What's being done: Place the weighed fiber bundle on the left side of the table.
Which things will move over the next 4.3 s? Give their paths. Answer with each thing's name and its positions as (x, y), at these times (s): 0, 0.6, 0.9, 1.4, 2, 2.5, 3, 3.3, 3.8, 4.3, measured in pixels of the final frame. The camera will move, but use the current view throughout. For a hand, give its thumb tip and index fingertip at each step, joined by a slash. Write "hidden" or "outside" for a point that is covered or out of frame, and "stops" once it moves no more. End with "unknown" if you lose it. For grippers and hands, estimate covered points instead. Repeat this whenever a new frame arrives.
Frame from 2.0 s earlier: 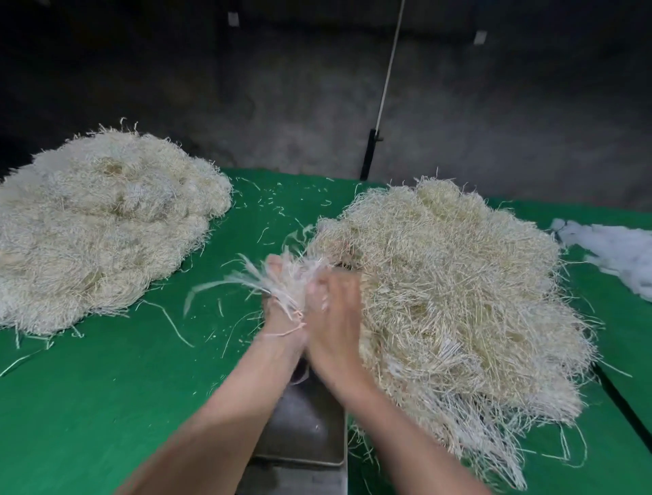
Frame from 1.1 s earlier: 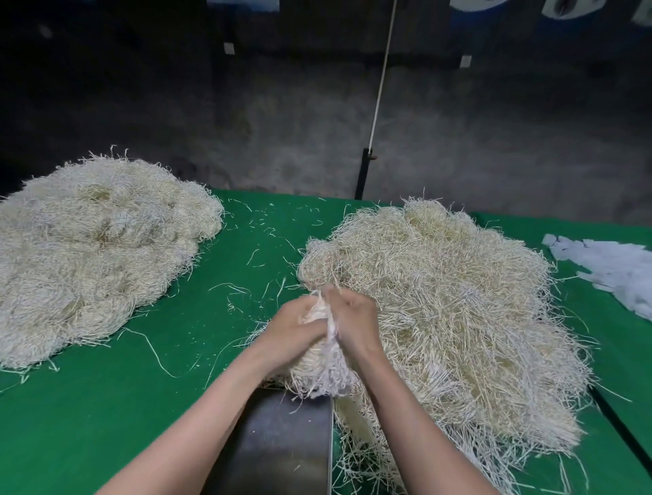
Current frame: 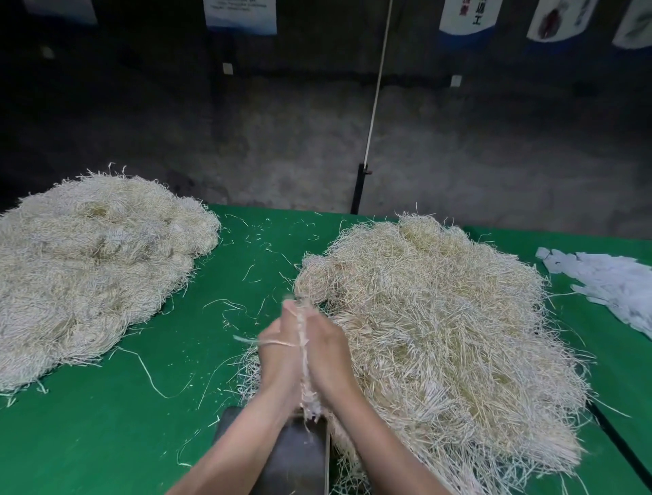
pale straw fiber bundle: (306, 357) (300, 335) (305, 343) (303, 375) (301, 357) (309, 366) (301, 371) (304, 351) (318, 378) (315, 357)
left hand: (294, 297)/(311, 319) (292, 295)/(307, 312) (300, 302)/(314, 327) (296, 332)/(309, 359) (297, 314)/(306, 326) (306, 306)/(317, 325) (295, 291)/(306, 313) (287, 297)/(298, 327) (305, 339)/(315, 347) (294, 310)/(304, 330)
right hand: (295, 306)/(278, 304) (302, 334)/(300, 338) (318, 330)/(308, 356) (298, 331)/(317, 290) (299, 326)/(294, 331) (325, 313)/(317, 343) (309, 317)/(304, 312) (319, 329)/(308, 333) (330, 325)/(325, 326) (326, 325)/(318, 323)

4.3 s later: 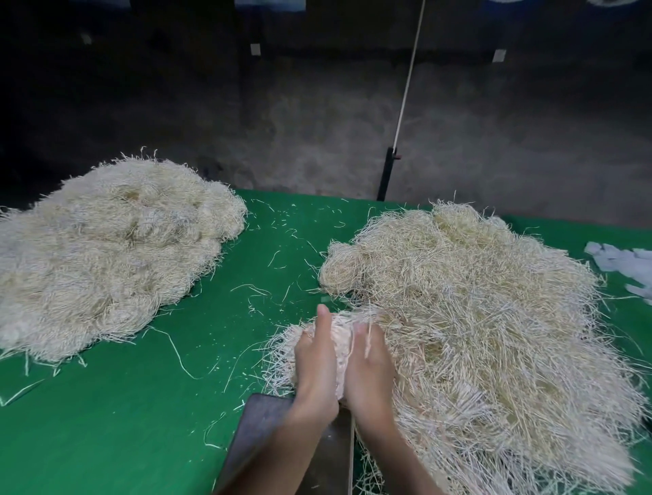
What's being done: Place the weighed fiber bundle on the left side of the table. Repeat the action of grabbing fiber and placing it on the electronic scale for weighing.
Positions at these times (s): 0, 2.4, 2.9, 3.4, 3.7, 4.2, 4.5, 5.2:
pale straw fiber bundle: (343, 352) hidden (219, 249) stops
pale straw fiber bundle: hidden hidden hidden hidden hidden (438, 366) (462, 345) (433, 298)

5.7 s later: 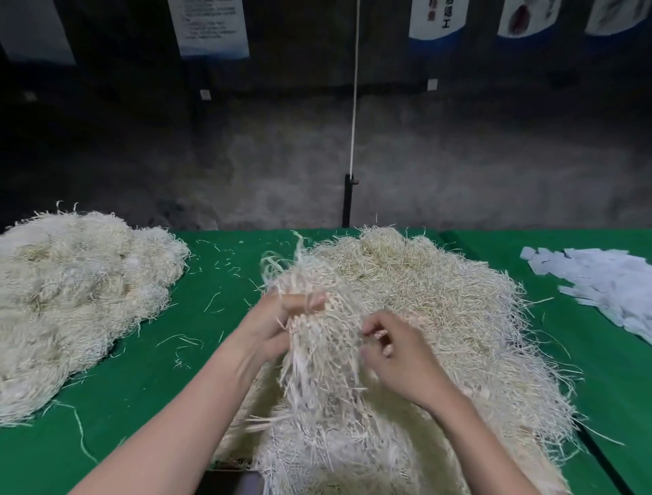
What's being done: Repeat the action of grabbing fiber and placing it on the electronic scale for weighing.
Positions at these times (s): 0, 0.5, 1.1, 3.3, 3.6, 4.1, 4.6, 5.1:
pale straw fiber bundle: (318, 337) (316, 289) (316, 274) (300, 258) (313, 314) (270, 272) (184, 389) outside
left hand: (326, 305)/(325, 293) (319, 261)/(317, 260) (335, 248)/(331, 235) (338, 243)/(339, 223) (321, 296)/(319, 297) (236, 236)/(252, 245) (176, 345)/(194, 331) outside
right hand: (361, 344)/(357, 333) (382, 442)/(383, 396) (310, 366)/(315, 337) (337, 326)/(319, 317) (346, 324)/(341, 324) (378, 332)/(380, 333) (182, 346)/(185, 324) outside/(214, 452)

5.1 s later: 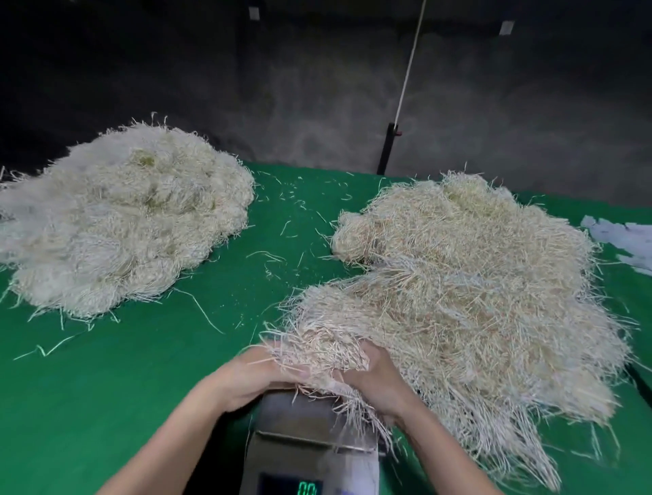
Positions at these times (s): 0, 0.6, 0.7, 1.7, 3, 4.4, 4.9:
pale straw fiber bundle: (324, 357) (334, 313) (351, 314) (327, 392) (318, 395) stops
left hand: (311, 379)/(314, 363) (305, 349)/(319, 344) (295, 348)/(296, 336) (317, 383)/(337, 351) (304, 332)/(303, 291) (319, 331)/(316, 312) (320, 330)/(318, 315)
right hand: (328, 366)/(354, 330) (359, 326)/(363, 290) (377, 323)/(392, 289) (344, 405)/(345, 347) (336, 385)/(343, 309) (343, 353)/(347, 303) (344, 354)/(347, 307)

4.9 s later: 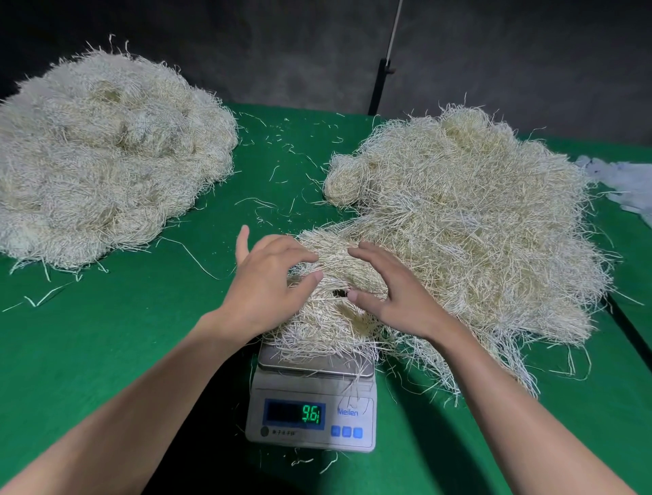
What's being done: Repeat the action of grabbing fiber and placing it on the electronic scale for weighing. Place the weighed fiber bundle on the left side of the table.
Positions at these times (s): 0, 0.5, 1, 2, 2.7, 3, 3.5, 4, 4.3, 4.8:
pale straw fiber bundle: (320, 328) (320, 328) (320, 328) (394, 191) (413, 196) (407, 193) (414, 209) (388, 213) (406, 207) (416, 200)
left hand: (319, 266)/(317, 252) (320, 267)/(319, 254) (279, 249)/(282, 240) (376, 198)/(381, 195) (390, 174)/(389, 194) (384, 144)/(376, 163) (383, 183)/(392, 199) (371, 188)/(388, 202) (373, 181)/(371, 187) (403, 167)/(385, 195)
right hand: (344, 290)/(346, 244) (345, 292)/(345, 246) (333, 353)/(344, 257) (392, 164)/(397, 158) (415, 142)/(407, 173) (392, 159)/(385, 151) (411, 180)/(410, 190) (392, 215)/(380, 223) (429, 177)/(435, 164) (431, 164)/(428, 189)

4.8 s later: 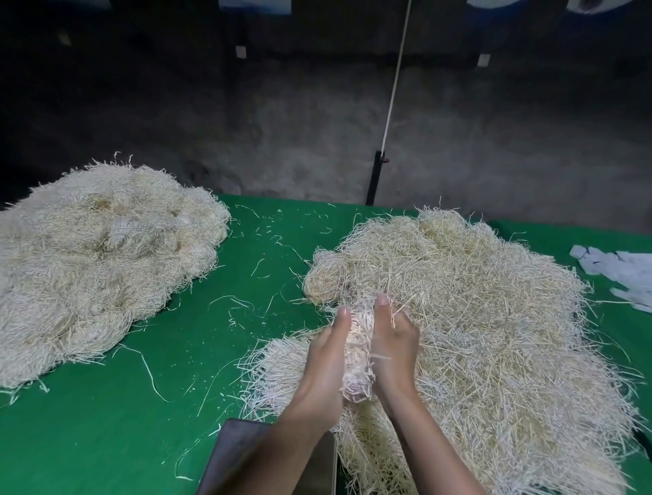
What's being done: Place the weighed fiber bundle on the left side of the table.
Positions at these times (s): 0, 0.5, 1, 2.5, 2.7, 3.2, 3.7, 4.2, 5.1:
pale straw fiber bundle: (358, 350) (334, 348) (362, 370) (366, 351) (361, 357) (361, 371) (371, 349) (372, 361) (369, 360)
left hand: (349, 302)/(345, 317) (328, 300)/(346, 325) (345, 305)/(343, 307) (372, 345)/(337, 314) (334, 311)/(333, 325) (352, 312)/(366, 339) (351, 300)/(362, 315) (357, 312)/(370, 334) (345, 318)/(350, 320)
right hand: (385, 292)/(384, 322) (346, 322)/(336, 360) (381, 317)/(379, 305) (398, 311)/(385, 317) (379, 333)/(381, 320) (366, 336)/(356, 372) (389, 305)/(379, 310) (388, 326)/(369, 340) (396, 312)/(386, 317)

